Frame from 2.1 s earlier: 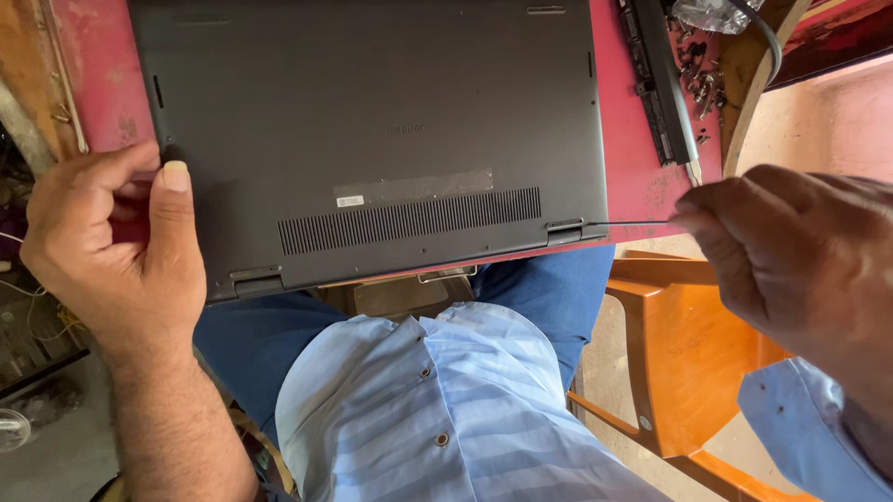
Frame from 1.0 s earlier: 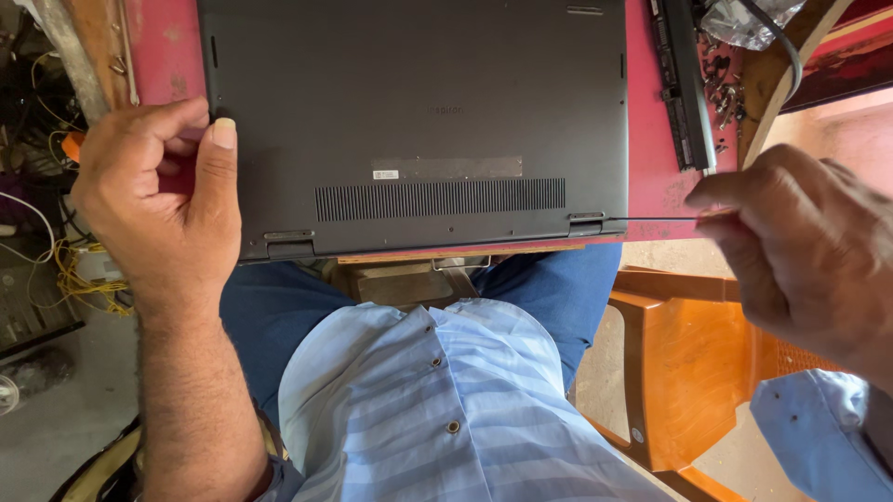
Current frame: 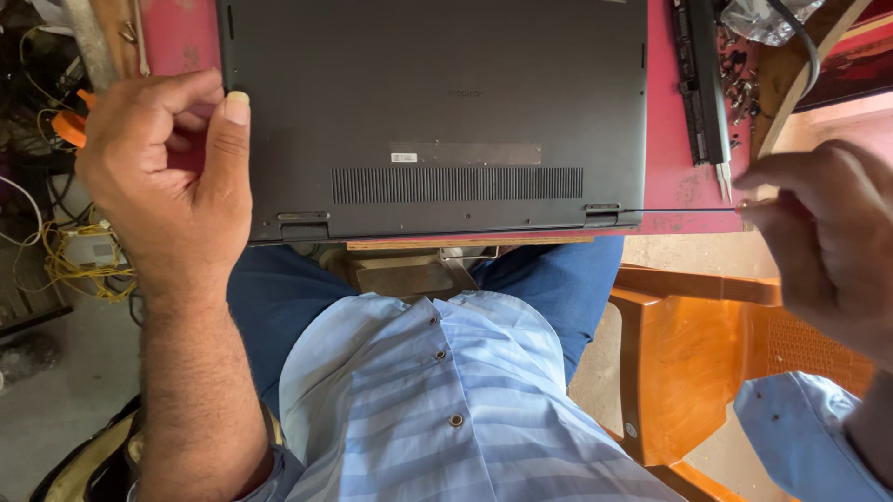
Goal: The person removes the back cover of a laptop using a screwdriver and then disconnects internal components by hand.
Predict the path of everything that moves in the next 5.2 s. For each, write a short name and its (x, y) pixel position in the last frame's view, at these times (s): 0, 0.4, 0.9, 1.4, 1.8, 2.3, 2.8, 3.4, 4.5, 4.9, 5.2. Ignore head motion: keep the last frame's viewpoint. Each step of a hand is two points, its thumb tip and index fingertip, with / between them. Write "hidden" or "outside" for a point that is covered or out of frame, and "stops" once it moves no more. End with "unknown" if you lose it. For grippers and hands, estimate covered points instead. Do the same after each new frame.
red-handled screwdriver: (726, 209) (728, 212) (733, 204) (735, 202) (763, 221) (267, 250) (217, 251) (194, 258) (167, 274) (187, 241) (216, 214)
left hand: (233, 110)/(225, 98) (228, 111)/(219, 99) (228, 109)/(219, 97) (225, 113)/(218, 99) (215, 104)/(208, 94) (213, 101)/(191, 90) (194, 108)/(173, 101) (173, 125)/(155, 115) (25, 199)/(59, 194) (277, 208)/(264, 178) (287, 190)/(281, 188)
right hand: (760, 202)/(752, 176) (761, 213)/(776, 179) (775, 201)/(785, 163) (761, 219)/(787, 172) (786, 234)/(789, 220) (316, 246)/(265, 228) (243, 242)/(193, 219) (203, 247)/(158, 207) (195, 261)/(122, 261) (218, 221)/(138, 234) (214, 202)/(208, 182)

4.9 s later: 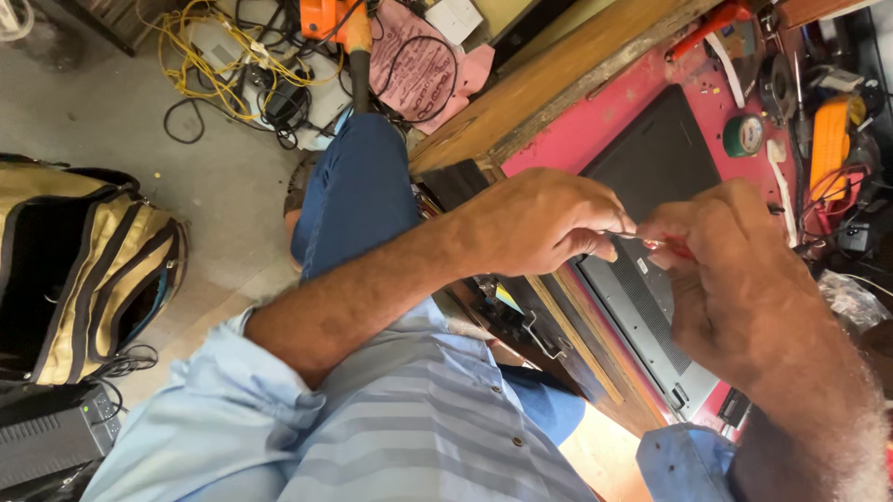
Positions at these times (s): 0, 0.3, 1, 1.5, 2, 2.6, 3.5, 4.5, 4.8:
red-handled screwdriver: (646, 241) (636, 236) (636, 229) (663, 229) (667, 233) (678, 237) (697, 216) hidden hidden
left hand: (617, 255)/(625, 234) (603, 244)/(600, 239) (606, 239)/(594, 224) (559, 253)/(595, 187) (562, 251)/(584, 195) (564, 254)/(586, 198) (602, 227)/(598, 215) (561, 201)/(584, 180) (583, 190)/(605, 174)
right hand: (673, 256)/(654, 218) (660, 239)/(669, 229) (662, 228)/(672, 214) (685, 233)/(688, 191) (672, 250)/(707, 201) (693, 264)/(718, 212) (718, 271)/(708, 196) (743, 300)/(803, 249) (758, 255)/(802, 198)

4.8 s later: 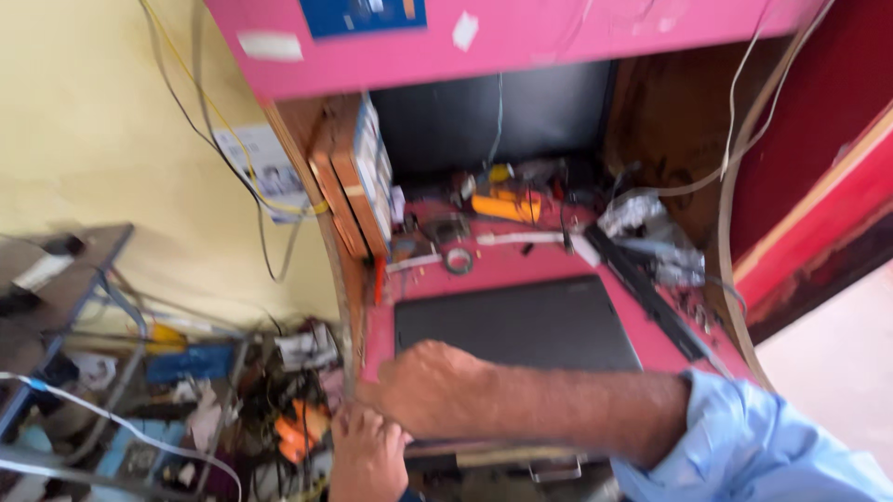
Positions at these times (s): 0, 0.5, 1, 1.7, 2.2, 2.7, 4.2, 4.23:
left hand: (407, 440)/(401, 421) (416, 432)/(406, 421) (415, 427)/(408, 417) (415, 424)/(408, 418) (415, 428)/(407, 422) (407, 434)/(405, 413) (419, 426)/(411, 423) (440, 433)/(431, 425)
right hand: (397, 426)/(378, 394) (415, 413)/(388, 394) (420, 405)/(397, 378) (421, 403)/(399, 373) (418, 398)/(401, 372) (415, 404)/(401, 381) (758, 407)/(755, 405) (757, 410)/(753, 409)

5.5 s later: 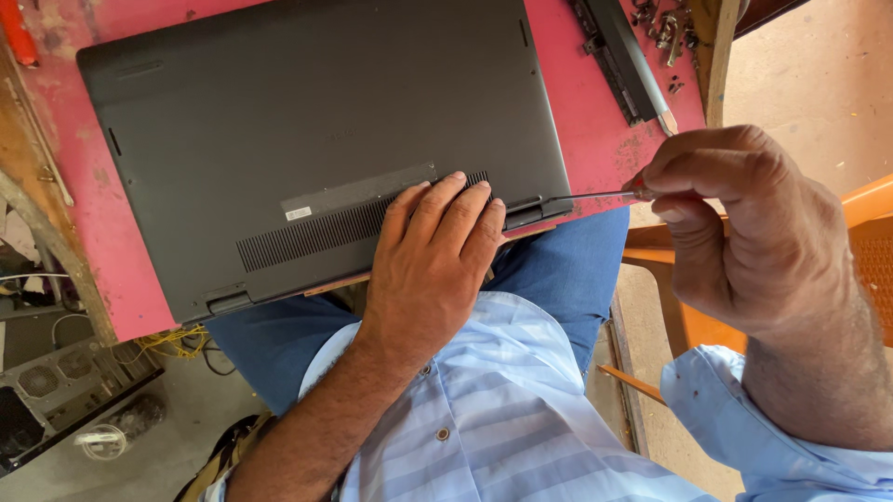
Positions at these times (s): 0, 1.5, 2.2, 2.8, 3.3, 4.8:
red-handled screwdriver: (624, 194) (600, 214) (595, 177) (611, 176) (624, 119) (593, 89)
left hand: (496, 240)/(495, 202) (483, 233)/(491, 195) (494, 237)/(487, 202) (478, 262)/(463, 213) (230, 298)/(193, 288) (247, 315)/(88, 303)
right hand: (659, 176)/(675, 173) (623, 223)/(634, 212) (616, 179)/(594, 146) (630, 182)/(613, 155) (625, 145)/(624, 142) (541, 211)/(593, 136)

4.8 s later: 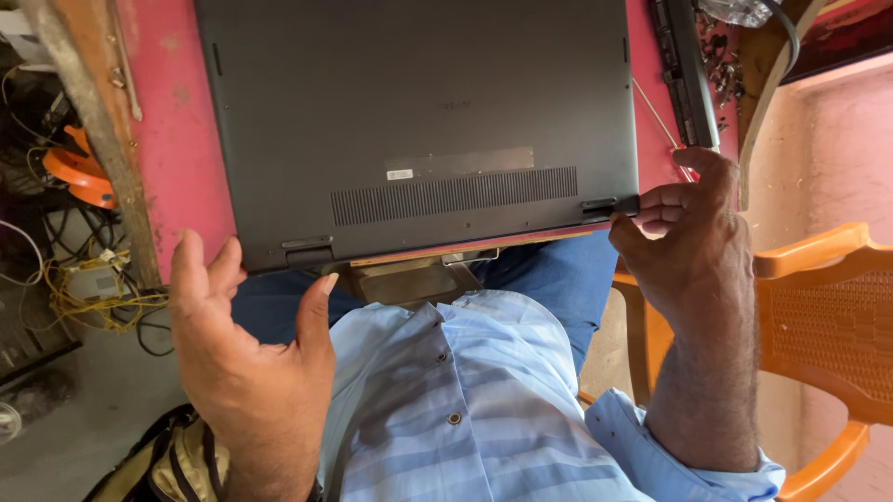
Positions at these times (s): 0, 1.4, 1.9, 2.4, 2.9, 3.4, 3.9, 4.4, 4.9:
black laptop back cover: (426, 112) (457, 83) (461, 88) (467, 92) (454, 101) (465, 89) outside outside outside
laptop body: (426, 116) (456, 91) (465, 97) (472, 101) (472, 101) (472, 101) (472, 101) (472, 101) (465, 121)
left hand: (338, 276)/(192, 235) (303, 246)/(174, 207) (282, 246)/(176, 208) (251, 197)/(238, 167) (245, 188)/(240, 167) (238, 223)/(209, 163) outside outside (223, 206)/(170, 114)
right hand: (617, 220)/(681, 161) (628, 193)/(669, 143) (638, 194)/(661, 151) (662, 146)/(654, 123) (651, 159)/(643, 124) (706, 156)/(701, 102) outside outside (684, 148)/(688, 123)

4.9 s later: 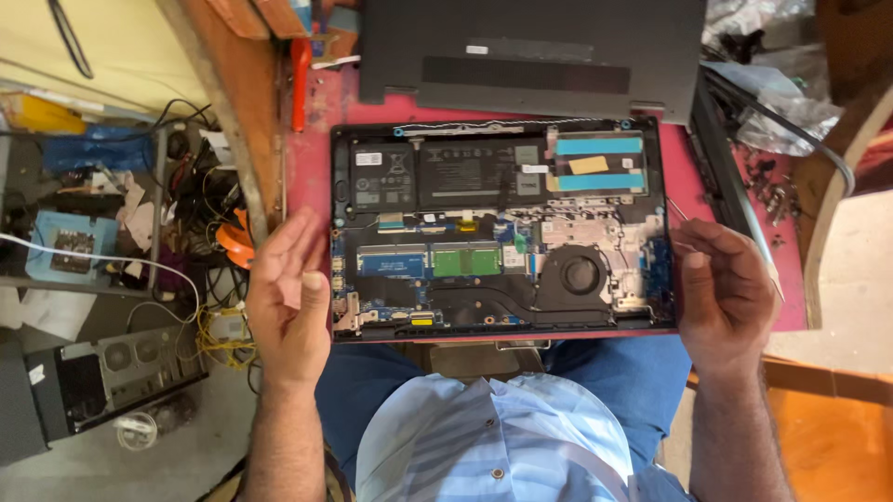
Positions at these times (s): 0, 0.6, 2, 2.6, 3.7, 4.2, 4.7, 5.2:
laptop body: (500, 227) (494, 231) (469, 222) (468, 220) (439, 221) stops
left hand: (314, 278)/(295, 220) (310, 282)/(306, 235) (295, 274)/(292, 243) (302, 273)/(293, 246) (284, 289)/(273, 265) (289, 290)/(274, 267) (290, 292)/(272, 272) (296, 290)/(275, 267)
right hand: (695, 252)/(697, 231) (698, 255)/(699, 234) (484, 227)/(471, 201) (476, 212)/(461, 185) (417, 232)/(406, 217) (415, 218)/(404, 200) (420, 222)/(420, 205) (415, 231)/(404, 207)

